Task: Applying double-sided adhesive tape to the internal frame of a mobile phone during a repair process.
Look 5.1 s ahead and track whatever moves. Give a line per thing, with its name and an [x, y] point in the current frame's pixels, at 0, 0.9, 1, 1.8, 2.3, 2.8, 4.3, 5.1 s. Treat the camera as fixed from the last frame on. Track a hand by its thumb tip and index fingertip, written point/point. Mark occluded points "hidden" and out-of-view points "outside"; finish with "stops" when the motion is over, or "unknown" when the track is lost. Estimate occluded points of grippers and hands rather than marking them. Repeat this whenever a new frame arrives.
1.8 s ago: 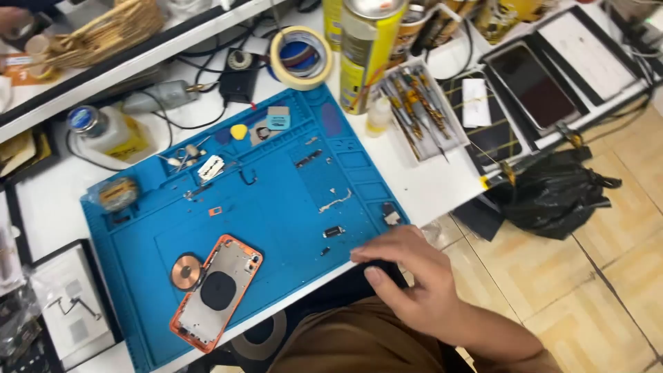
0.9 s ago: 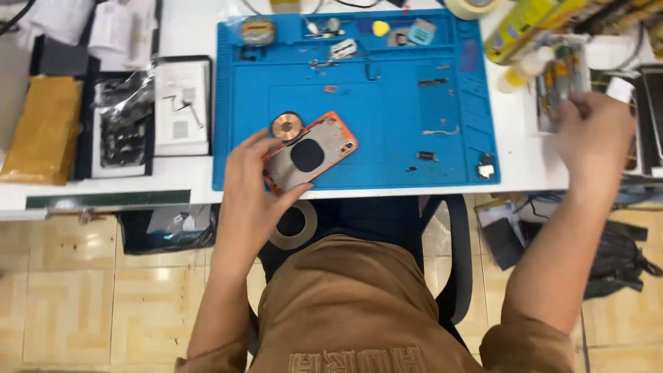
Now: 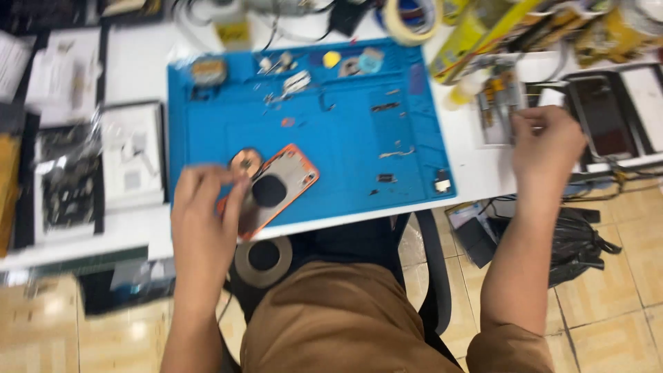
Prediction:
thin brown double-sided tape roll: [263, 257] [253, 297] [243, 294] [266, 271] [270, 273] [271, 265] [264, 286] [282, 289]
left hand: [247, 188]/[244, 177] [217, 344]/[208, 325] outside/[198, 331] [199, 334]/[227, 300] [203, 329]/[232, 295] [192, 330]/[226, 290] [217, 298]/[210, 272] [242, 297]/[236, 281]
right hand: [519, 115]/[521, 115] [252, 296]/[241, 293] [241, 302]/[230, 302] [245, 279]/[235, 280] [233, 299]/[226, 288] [241, 284]/[237, 279] [511, 266]/[507, 278] [380, 288]/[349, 256]

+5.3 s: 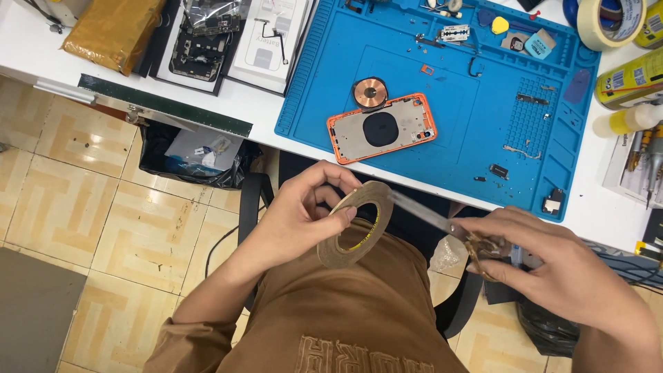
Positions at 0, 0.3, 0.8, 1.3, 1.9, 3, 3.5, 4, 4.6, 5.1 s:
thin brown double-sided tape roll: [355, 225] [357, 222] [356, 219] [357, 223] [357, 226] [358, 243] [363, 248] [355, 222] [356, 215] [356, 215]
scissors with brass handles: [461, 232] [447, 230] [444, 221] [440, 221] [439, 219] [479, 202] [415, 192] [451, 225] [437, 220] [434, 217]
left hand: [355, 212]/[358, 190] [359, 212]/[362, 190] [359, 210]/[363, 187] [362, 213]/[365, 191] [363, 214]/[368, 192] [365, 218]/[366, 176] [367, 222]/[374, 181] [359, 207]/[371, 168] [360, 199]/[377, 160] [361, 201]/[378, 159]
right hand: [481, 267]/[457, 219] [476, 266]/[445, 214] [471, 255]/[441, 205] [465, 247]/[431, 208] [462, 244]/[429, 207] [479, 232]/[475, 193] [423, 215]/[421, 188] [464, 252]/[450, 223] [457, 242]/[435, 218] [455, 240]/[432, 216]

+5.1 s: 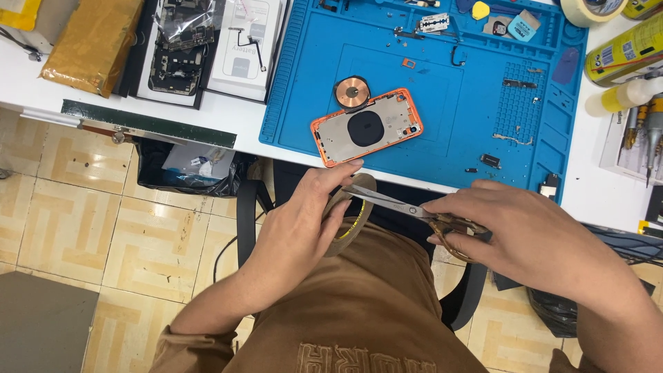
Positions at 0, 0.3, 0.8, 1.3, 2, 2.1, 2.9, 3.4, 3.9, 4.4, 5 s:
thin brown double-sided tape roll: [348, 216] [352, 215] [339, 223] [310, 201] [307, 193] stops
scissors with brass handles: [423, 213] [424, 212] [449, 222] outside outside outside hidden hidden [652, 135] stops
metal tweezers with orange taped end: hidden hidden hidden hidden hidden hidden hidden hidden outside [467, 206] [469, 202]
left hand: [343, 205]/[354, 162] [346, 206]/[359, 165] [351, 219]/[354, 172] [309, 199]/[294, 172] [308, 190]/[297, 171] [307, 198]/[303, 185] [343, 195]/[354, 191] [346, 187]/[356, 192] [342, 194]/[374, 186] [356, 209]/[392, 192] [360, 209]/[393, 189]
right hand: [443, 237]/[420, 213] [443, 234]/[420, 213] [449, 238]/[450, 237] outside outside [660, 146]/[654, 146] [655, 122]/[650, 121] [640, 109]/[639, 121] outside [451, 210]/[446, 197] [449, 204]/[443, 192]

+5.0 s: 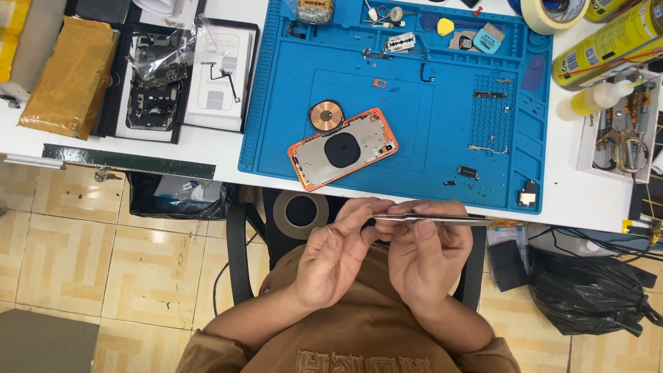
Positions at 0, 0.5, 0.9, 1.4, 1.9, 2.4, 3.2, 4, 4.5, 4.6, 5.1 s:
metal tweezers with orange taped end: [443, 220] [438, 217] [433, 211] [425, 205] [422, 200] [413, 96] [415, 101] [408, 105] stops
left hand: [338, 234]/[369, 213] [336, 233]/[365, 212] [334, 234]/[360, 212] [329, 232]/[355, 210] [332, 233]/[354, 197] [328, 173]/[323, 152] [324, 137]/[332, 134] [324, 135]/[340, 126] [328, 136]/[342, 125] stops
right hand: [424, 223]/[418, 211] [421, 222]/[412, 210] [415, 215]/[407, 205] [410, 208]/[403, 203] [410, 201]/[404, 197] [374, 118]/[374, 120] [376, 115]/[375, 119] [370, 116]/[369, 121] [367, 114]/[366, 120] [367, 116]/[365, 121] [368, 113]/[368, 116]

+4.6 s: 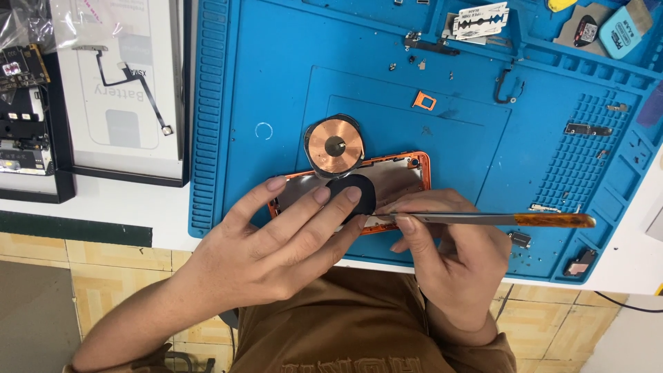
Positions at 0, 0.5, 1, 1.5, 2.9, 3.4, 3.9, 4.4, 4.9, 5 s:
metal tweezers with orange taped end: [482, 219] [491, 225] [509, 227] [529, 260] outside outside outside [424, 323] [424, 303] [425, 303]
orange phone housing with attached copper coil: [349, 197] [347, 196] [347, 207] [352, 219] [348, 208] [348, 208] [348, 208] [357, 202] stops
left hand: [339, 241]/[362, 216] [343, 241]/[363, 219] [350, 267]/[365, 243] [359, 312]/[385, 290] outside outside outside/[310, 349] [330, 279]/[338, 248] [332, 268]/[341, 229] [332, 267]/[341, 228]
right hand: [407, 214]/[400, 209] [413, 219]/[408, 209] [433, 238]/[426, 222] [452, 281]/[444, 257] outside outside outside [381, 276]/[385, 272] [381, 259]/[386, 257] [382, 259]/[387, 256]

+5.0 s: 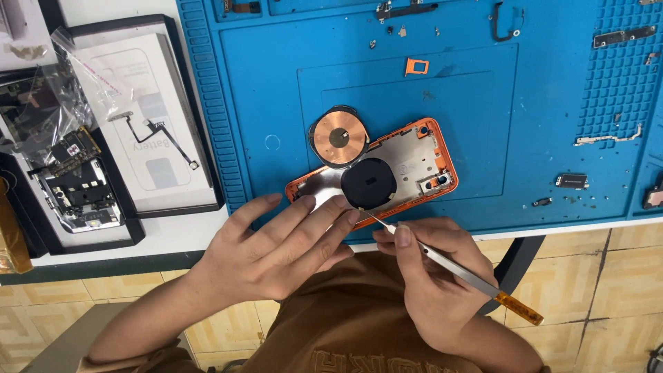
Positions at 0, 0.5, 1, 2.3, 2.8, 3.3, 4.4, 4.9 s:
thin brown double-sided tape roll: hidden hidden hidden [319, 250] outside [374, 363] outside outside
scissors with brass handles: outside outside outside outside outside outside [630, 251] [478, 369]
metal tweezers with orange taped end: [454, 267] [453, 271] [454, 274] hidden outside hidden hidden hidden
orange phone housing with attached copper coil: [371, 180] [370, 181] [368, 182] [363, 206] stops
left hand: [356, 250]/[354, 213] [356, 250]/[354, 211] [356, 253]/[355, 208] [315, 274]/[285, 262] outside outside outside outside
right hand: [401, 233]/[406, 230] [398, 232]/[403, 230] [395, 234]/[399, 230] [403, 328]/[371, 316] outside outside unknown

